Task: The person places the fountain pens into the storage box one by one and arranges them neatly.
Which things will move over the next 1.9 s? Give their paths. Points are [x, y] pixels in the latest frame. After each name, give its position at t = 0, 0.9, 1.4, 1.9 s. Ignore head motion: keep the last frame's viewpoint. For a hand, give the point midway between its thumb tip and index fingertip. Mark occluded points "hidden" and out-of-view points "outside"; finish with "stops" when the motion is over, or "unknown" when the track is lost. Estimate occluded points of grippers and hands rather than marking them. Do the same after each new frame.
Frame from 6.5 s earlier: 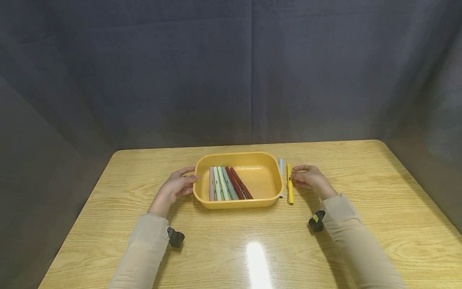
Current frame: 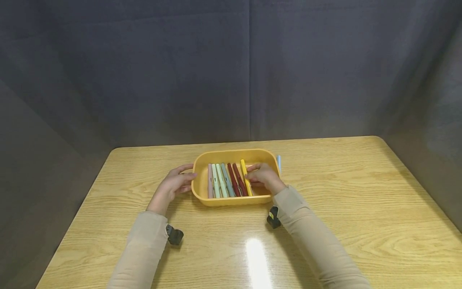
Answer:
right hand: [246, 172] [246, 172] [247, 169] [250, 162]

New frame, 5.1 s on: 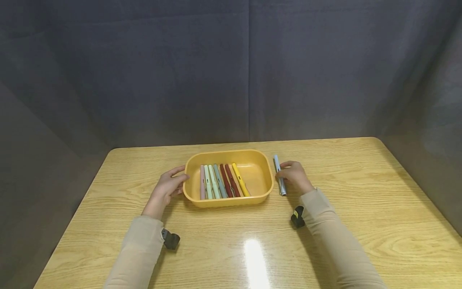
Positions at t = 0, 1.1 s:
light blue fountain pen: [279, 175] [285, 157]
right hand: [276, 169] [285, 152]

